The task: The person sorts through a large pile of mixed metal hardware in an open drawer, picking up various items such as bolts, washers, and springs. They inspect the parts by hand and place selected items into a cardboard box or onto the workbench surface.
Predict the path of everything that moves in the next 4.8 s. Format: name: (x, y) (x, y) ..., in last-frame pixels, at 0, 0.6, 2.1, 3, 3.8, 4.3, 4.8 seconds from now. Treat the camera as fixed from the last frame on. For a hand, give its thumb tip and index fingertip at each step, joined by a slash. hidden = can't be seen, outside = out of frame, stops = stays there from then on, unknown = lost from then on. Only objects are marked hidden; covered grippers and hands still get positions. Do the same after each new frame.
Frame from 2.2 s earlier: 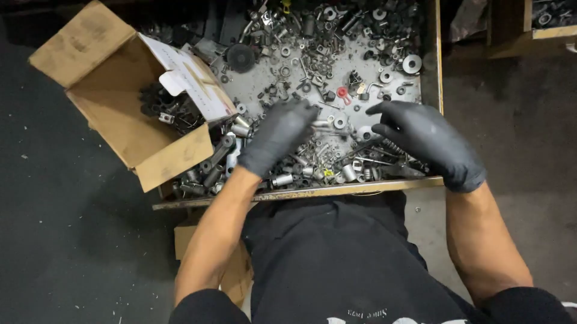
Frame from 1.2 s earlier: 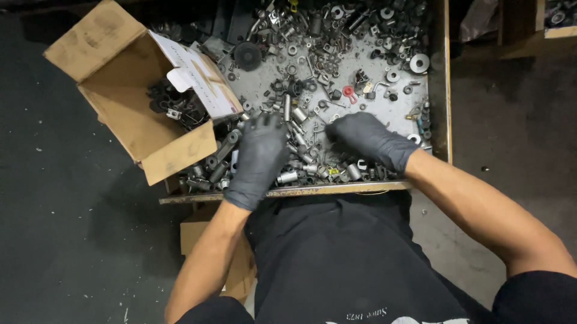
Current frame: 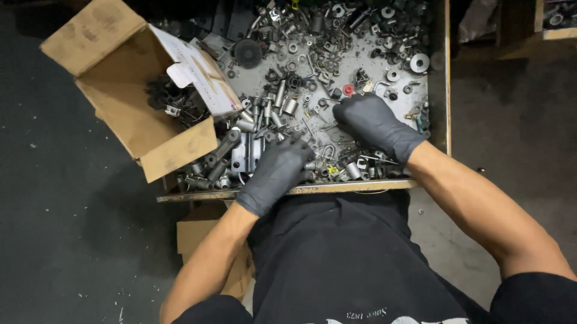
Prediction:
square silver clip nut: hidden hidden (322, 135) (326, 148) (333, 160) (264, 106) hidden
left hand: (311, 180)/(313, 163) (301, 154)/(300, 135) (324, 144)/(321, 127) (327, 154)/(321, 138) (330, 169)/(327, 147) (274, 151)/(286, 141) (300, 162)/(311, 138)
right hand: (344, 126)/(343, 119) (350, 126)/(349, 116) (326, 140)/(326, 125) (333, 161)/(331, 136) (344, 163)/(342, 149) (279, 106)/(278, 98) (298, 70)/(287, 60)

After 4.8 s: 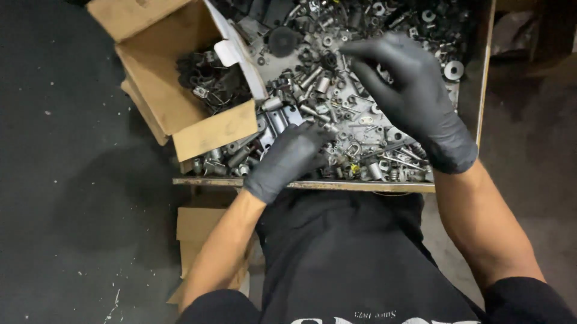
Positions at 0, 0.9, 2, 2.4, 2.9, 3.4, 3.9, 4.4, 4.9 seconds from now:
left hand: (323, 157)/(338, 134) (310, 150)/(311, 134) (307, 143)/(309, 137) (322, 140)/(323, 132) (302, 123)/(307, 114) (316, 172)/(320, 136) (308, 158)/(312, 124) (307, 144)/(310, 121) (351, 164)/(353, 143)
right hand: (352, 61)/(342, 50) (362, 85)/(355, 78) (350, 102)/(345, 95) (341, 114)/(334, 108) (344, 110)/(337, 105) (339, 126)/(339, 121) (323, 137)/(324, 131) (316, 136)/(319, 123) (355, 165)/(354, 148)

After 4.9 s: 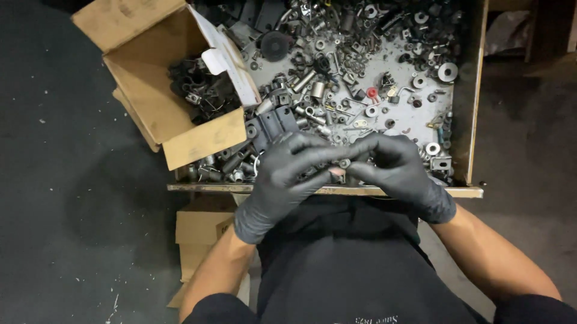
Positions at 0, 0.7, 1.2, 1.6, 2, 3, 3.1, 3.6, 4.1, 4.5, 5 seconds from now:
small round silver nut: (344, 164) (350, 175) (330, 153) hidden hidden hidden hidden hidden hidden hidden hidden
small dark screw: hidden (356, 174) (359, 173) (460, 115) hidden hidden hidden hidden hidden hidden hidden
left hand: (341, 172)/(342, 150) (347, 184)/(346, 168) (328, 160)/(323, 147) (340, 155)/(334, 98) (340, 126)/(344, 79) (335, 161)/(341, 136) (339, 157)/(350, 123) (337, 177)/(349, 131) (319, 133)/(324, 105) (323, 160)/(325, 138) (313, 127)/(314, 115)
right hand: (347, 172)/(345, 154) (359, 185)/(351, 169) (361, 181)/(356, 164) (472, 116)/(476, 103) outside (377, 140)/(378, 128) (380, 136)/(383, 122) (377, 153)/(373, 153) (385, 151)/(386, 140) (361, 143)/(363, 136) (350, 137)/(345, 126)

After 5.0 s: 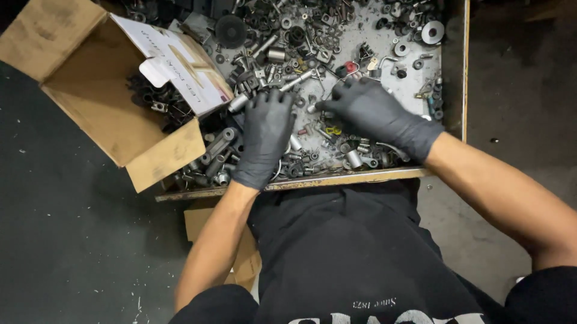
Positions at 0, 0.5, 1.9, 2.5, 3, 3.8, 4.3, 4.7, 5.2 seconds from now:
left hand: (293, 117)/(292, 103) (299, 163)/(310, 147) (285, 135)/(288, 128) (303, 169)/(304, 137) (296, 136)/(294, 125) (327, 129)/(328, 119) (295, 116)/(297, 109) (302, 161)/(305, 139) (290, 143)/(292, 119)
right hand: (332, 122)/(326, 111) (356, 65)/(360, 60) (346, 156)/(339, 157) (345, 142)/(331, 138) (337, 118)/(333, 104) (368, 81)/(366, 59) outside (368, 105)/(359, 80) (337, 143)/(332, 132)

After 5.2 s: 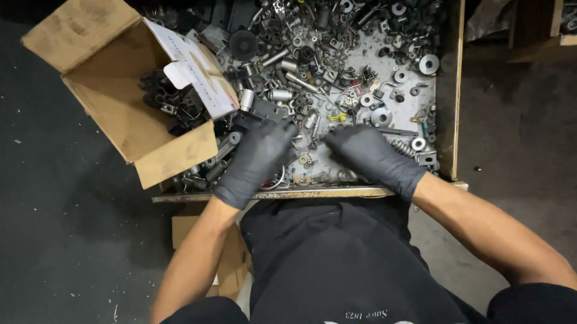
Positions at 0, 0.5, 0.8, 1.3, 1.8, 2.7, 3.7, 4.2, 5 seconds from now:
left hand: (292, 154)/(296, 132) (314, 166)/(311, 156) (326, 172)/(333, 157) (318, 158)/(322, 139) (331, 155)/(344, 128) (337, 152)/(338, 149) (327, 165)/(328, 153) (227, 126)/(216, 111) (320, 169)/(342, 129)
right hand: (336, 159)/(333, 147) (339, 133)/(350, 125) (360, 132)/(367, 124) (365, 122)/(367, 115) (370, 121)/(370, 110) (356, 160)/(356, 145) (372, 134)/(366, 124) (371, 132)/(362, 122) (394, 113)/(383, 100)

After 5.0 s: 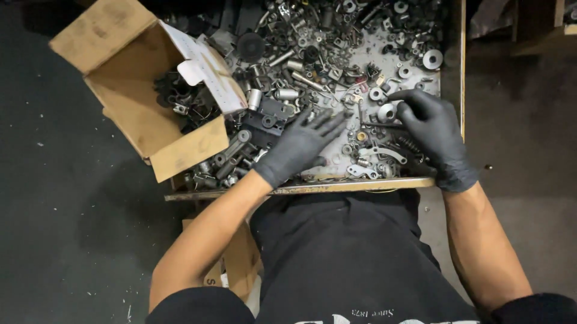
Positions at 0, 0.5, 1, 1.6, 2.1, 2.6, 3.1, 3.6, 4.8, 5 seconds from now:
small metal fastener: hidden hidden (371, 107) outside hidden hidden hidden hidden hidden hidden
dark metal rod: (383, 125) (383, 125) (383, 125) (383, 125) (383, 125) (385, 120) (386, 114) (388, 108) (404, 115) hidden
left hand: (326, 165)/(347, 125) (329, 141)/(329, 135) (377, 110)/(377, 117) (380, 99)/(391, 86) (340, 134)/(347, 130) (334, 134)/(337, 123) (326, 144)/(325, 137) (334, 134)/(343, 123) (379, 134)/(377, 126) (390, 126)/(389, 120)
right hand: (397, 107)/(385, 94) (393, 106)/(384, 95) (372, 116)/(376, 99) outside (496, 6)/outside (370, 137)/(369, 125) (351, 135)/(349, 127) (387, 95)/(392, 92) (417, 108)/(415, 96) (396, 116)/(394, 100)

